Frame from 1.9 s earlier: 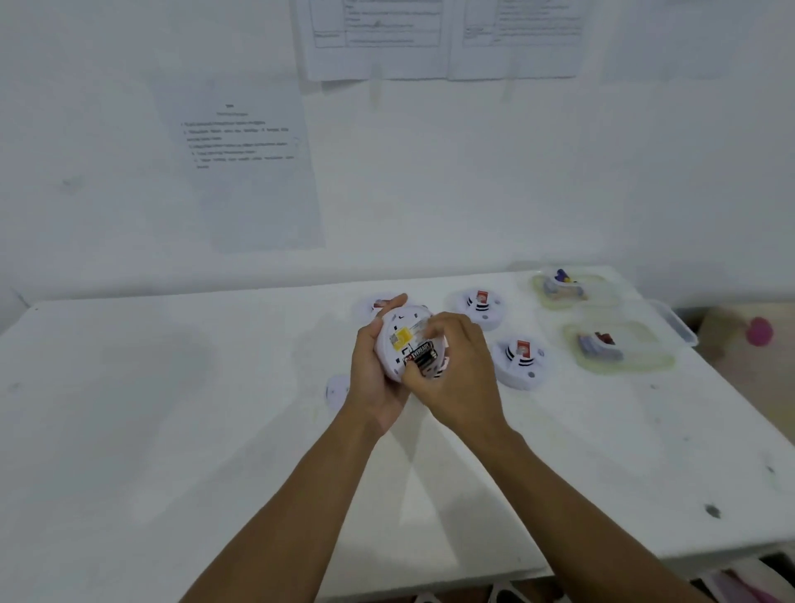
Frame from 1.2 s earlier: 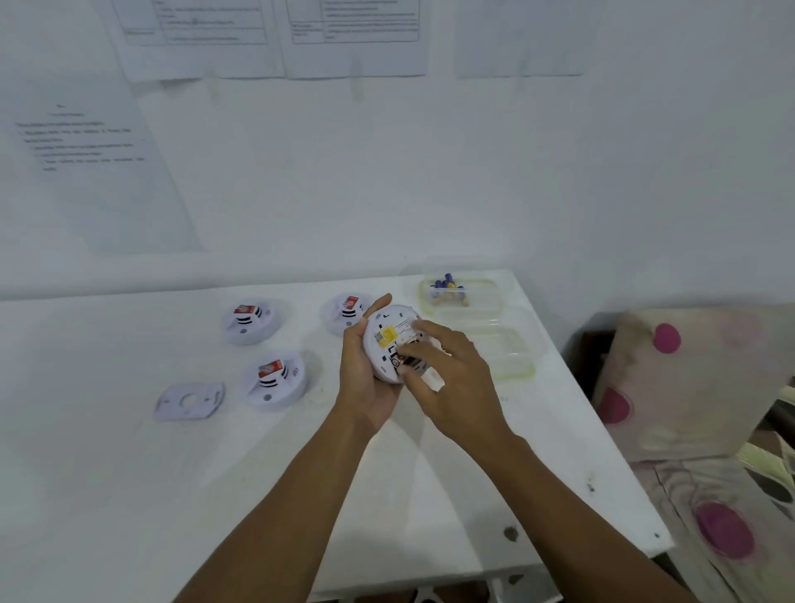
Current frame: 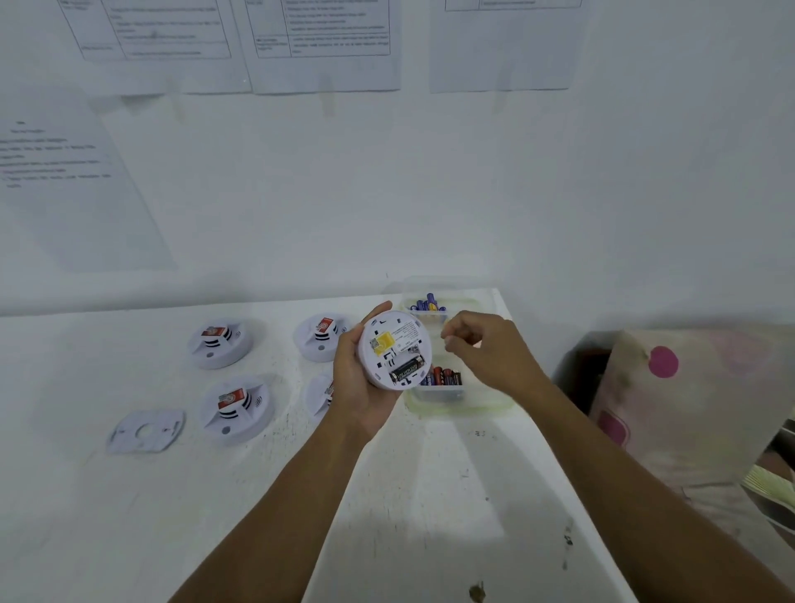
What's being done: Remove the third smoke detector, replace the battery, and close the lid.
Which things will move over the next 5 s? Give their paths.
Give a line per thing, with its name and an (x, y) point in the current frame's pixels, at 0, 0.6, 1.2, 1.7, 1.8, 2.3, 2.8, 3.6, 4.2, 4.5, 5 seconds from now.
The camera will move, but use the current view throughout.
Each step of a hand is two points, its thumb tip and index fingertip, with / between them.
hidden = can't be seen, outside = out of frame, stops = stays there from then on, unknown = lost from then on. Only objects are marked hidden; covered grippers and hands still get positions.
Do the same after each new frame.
round white smoke detector: (395, 349) (395, 334) (398, 332) (391, 324) (390, 318) (379, 313) (378, 309) (373, 307) (374, 299) (378, 299) (386, 307)
black AA battery: (406, 368) (407, 353) (470, 374) (466, 380) stops
blue and yellow AA battery: hidden hidden hidden hidden hidden (430, 296) (422, 275) (381, 324) (385, 315) (388, 314) (394, 325)
blue and yellow AA battery: hidden hidden hidden hidden hidden hidden hidden hidden (437, 306) (440, 304) (410, 307)
left hand: (371, 325)/(393, 308) (369, 313)/(393, 295) (373, 313)/(397, 294) (368, 302)/(391, 286) (366, 298)/(389, 281) (358, 294)/(380, 278) (356, 290)/(377, 274) (351, 287)/(370, 269) (352, 280)/(373, 264) (356, 280)/(376, 265) (361, 286)/(384, 269)
right hand: (451, 340)/(445, 342) (426, 340)/(424, 343) (463, 361)/(465, 362) (459, 319)/(460, 321) (461, 292)/(461, 293) (428, 300)/(432, 298) (431, 281)/(426, 268) (397, 328)/(391, 318) (439, 312)/(441, 303) (443, 306)/(441, 300) (401, 311)/(404, 308)

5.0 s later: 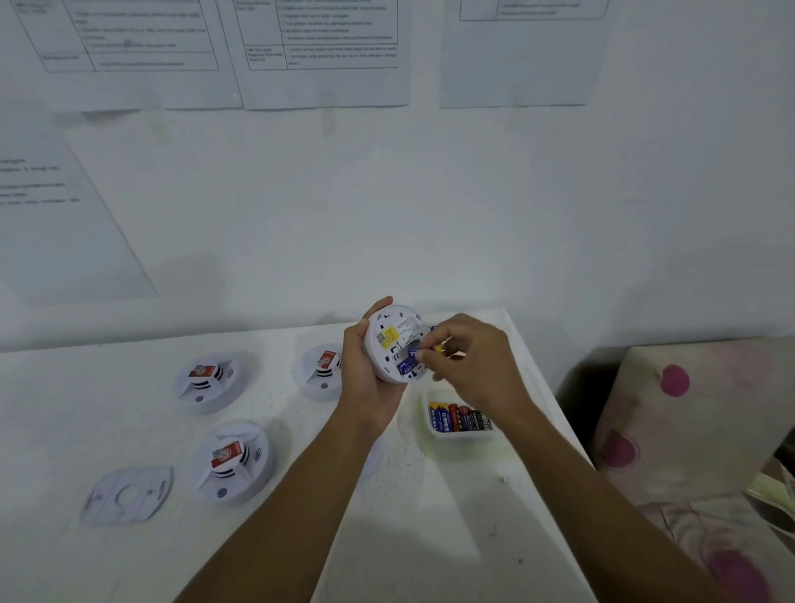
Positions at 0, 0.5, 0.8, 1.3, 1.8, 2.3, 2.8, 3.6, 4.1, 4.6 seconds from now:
round white smoke detector: (399, 344) (404, 372) (373, 397) (174, 426) outside outside outside (67, 454) (86, 451) (59, 462)
flat white detector lid: (128, 495) (128, 495) (128, 495) (128, 495) (144, 488) (146, 483) (179, 445) (113, 443) (112, 445) (101, 451)
blue and yellow AA battery: (409, 366) (420, 394) (387, 421) (189, 449) (0, 489) (3, 494) (8, 487) hidden hidden hidden
blue and yellow AA battery: (429, 348) (418, 381) (386, 408) (183, 436) outside (1, 481) (4, 473) hidden hidden hidden
left hand: (371, 322)/(395, 302) (377, 350)/(402, 325) (339, 371)/(371, 346) (134, 402)/(174, 377) outside outside outside (37, 426)/(74, 402) (40, 428)/(91, 396) (14, 439)/(69, 404)
right hand: (419, 352)/(423, 350) (402, 395)/(441, 339) (368, 421)/(418, 334) (242, 431)/(254, 402) (100, 519)/(114, 459) (87, 535)/(113, 462) (123, 449)/(140, 425) (24, 476)/(65, 440) (14, 480)/(64, 440) (5, 486)/(54, 439)

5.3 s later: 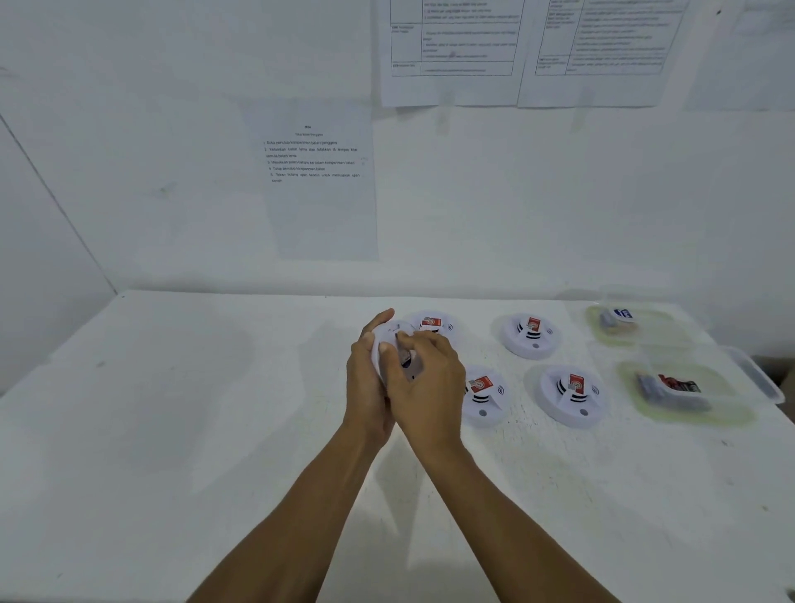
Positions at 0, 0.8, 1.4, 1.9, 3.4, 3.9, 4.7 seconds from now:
round white smoke detector: (395, 354) (412, 356) (405, 368) (399, 371) (393, 371) stops
left hand: (377, 331)/(397, 315) (395, 359)/(390, 329) (395, 374)/(390, 340) (389, 373)/(386, 341) (381, 375)/(383, 346) stops
right hand: (387, 342)/(398, 336) (427, 353)/(433, 324) (405, 385)/(423, 343) (400, 385)/(419, 343) (410, 375)/(411, 347) (407, 373)/(411, 347) (402, 377)/(411, 348)

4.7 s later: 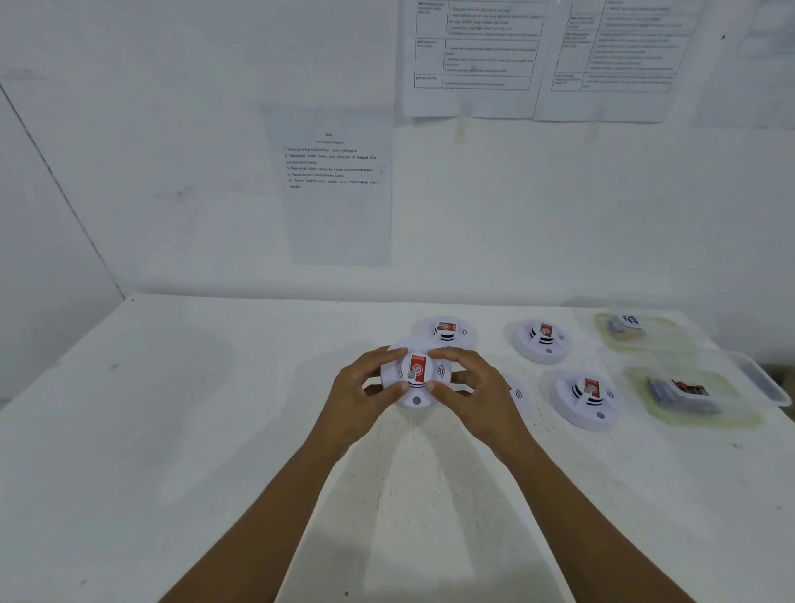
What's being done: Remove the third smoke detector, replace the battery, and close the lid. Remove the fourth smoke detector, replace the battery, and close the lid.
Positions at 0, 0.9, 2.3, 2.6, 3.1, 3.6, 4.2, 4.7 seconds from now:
round white smoke detector: (416, 372) (412, 378) (405, 395) stops
round white smoke detector: (446, 332) (446, 332) (446, 332) (446, 332) (459, 328) (479, 304) (465, 305) (425, 309)
flat white detector lid: hidden hidden hidden hidden hidden (487, 304) (484, 299) (467, 342)
black AA battery: hidden hidden hidden hidden hidden hidden (469, 314) (428, 317)
black AA battery: hidden hidden hidden hidden hidden hidden (468, 324) (429, 327)
left hand: (407, 382)/(404, 349) (401, 391)/(399, 356) (382, 361)/(358, 348) (437, 356)/(432, 327) (477, 342)/(467, 316) (468, 280)/(479, 270) (455, 283)/(464, 278) (402, 290)/(416, 279)
right hand: (427, 379)/(434, 351) (422, 390)/(428, 357) (412, 391)/(419, 377) (472, 345)/(468, 338) (501, 342)/(489, 343) (478, 315)/(485, 293) (481, 306)/(478, 300) (478, 326)/(470, 329)

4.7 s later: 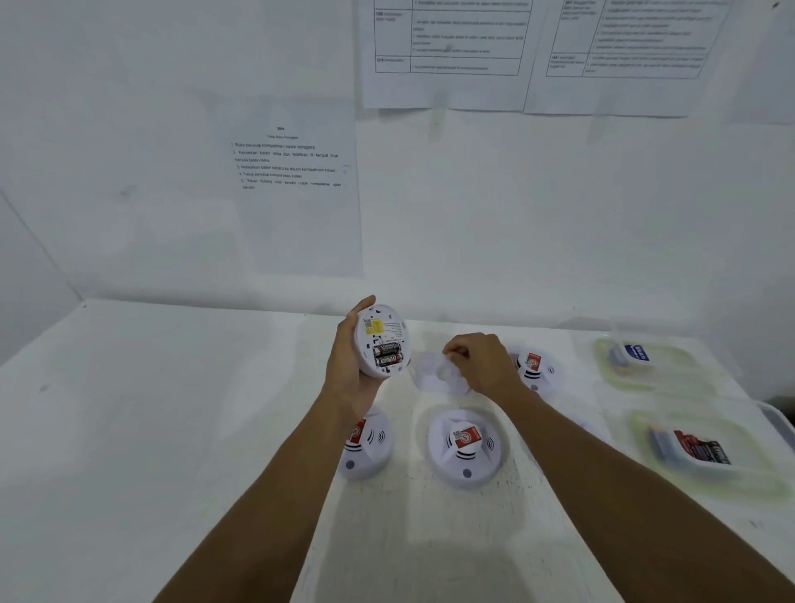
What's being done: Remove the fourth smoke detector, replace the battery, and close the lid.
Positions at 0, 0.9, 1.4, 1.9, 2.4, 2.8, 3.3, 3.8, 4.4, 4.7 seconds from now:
round white smoke detector: (381, 341) (399, 363) (401, 383) (579, 404) (649, 414) (654, 408) (669, 396) (688, 387) (685, 391) (682, 391)
black AA battery: (386, 349) (406, 377) (411, 401) (639, 389) (742, 450) (761, 457) stops
black AA battery: (389, 359) (413, 387) (415, 405) (580, 423) (644, 434) (646, 428) (664, 417) (671, 408) (746, 447) (734, 453)
left hand: (359, 315)/(377, 302) (374, 338)/(397, 322) (377, 355)/(403, 339) (561, 371)/(568, 357) (620, 381)/(636, 367) (623, 376)/(640, 362) (630, 361)/(651, 349) (659, 353)/(670, 337) (648, 357)/(673, 348) (646, 356)/(670, 346)
right hand: (455, 354)/(445, 356) (386, 387)/(414, 362) (405, 413)/(401, 394) (644, 396)/(628, 371) (738, 427)/(748, 433) (752, 421)/(735, 427) (712, 428)/(704, 422) (714, 404)/(706, 413) (747, 427)/(760, 430) (728, 433)/(747, 442)

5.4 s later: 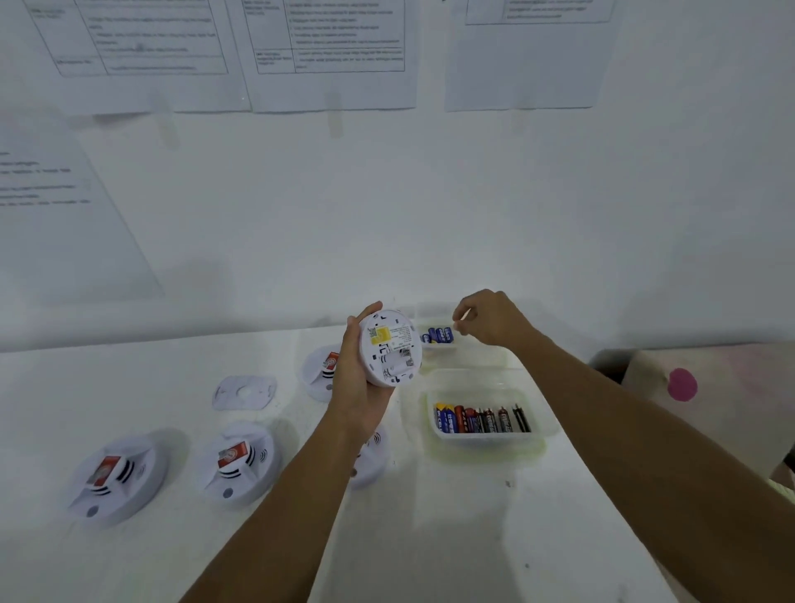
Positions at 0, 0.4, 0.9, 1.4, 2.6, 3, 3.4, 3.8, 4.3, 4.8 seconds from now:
round white smoke detector: (390, 348) (386, 341) (385, 341) (381, 343) (363, 337) (367, 338) (372, 334) (382, 350) (341, 376) (161, 362)
blue and yellow AA battery: (448, 334) (445, 334) (443, 316) (407, 354) (372, 355) (375, 355) (381, 352) (385, 375) (348, 400) (173, 383)
blue and yellow AA battery: hidden hidden hidden hidden (439, 335) (443, 334) (415, 318) (382, 366) (347, 386) (169, 372)
left hand: (360, 320)/(386, 309) (357, 316)/(384, 305) (354, 316)/(379, 305) (344, 317)/(374, 304) (329, 312)/(355, 301) (335, 313)/(360, 301) (337, 310)/(364, 298) (347, 322)/(377, 309) (299, 350)/(332, 332) (110, 340)/(154, 323)
right hand: (456, 326)/(456, 324) (448, 343)/(446, 331) (446, 320)/(442, 310) (410, 355)/(414, 346) (440, 341)/(440, 329) (444, 343)/(444, 331) (421, 323)/(422, 319) (389, 367)/(382, 357) (331, 391)/(374, 335) (239, 397)/(240, 367)

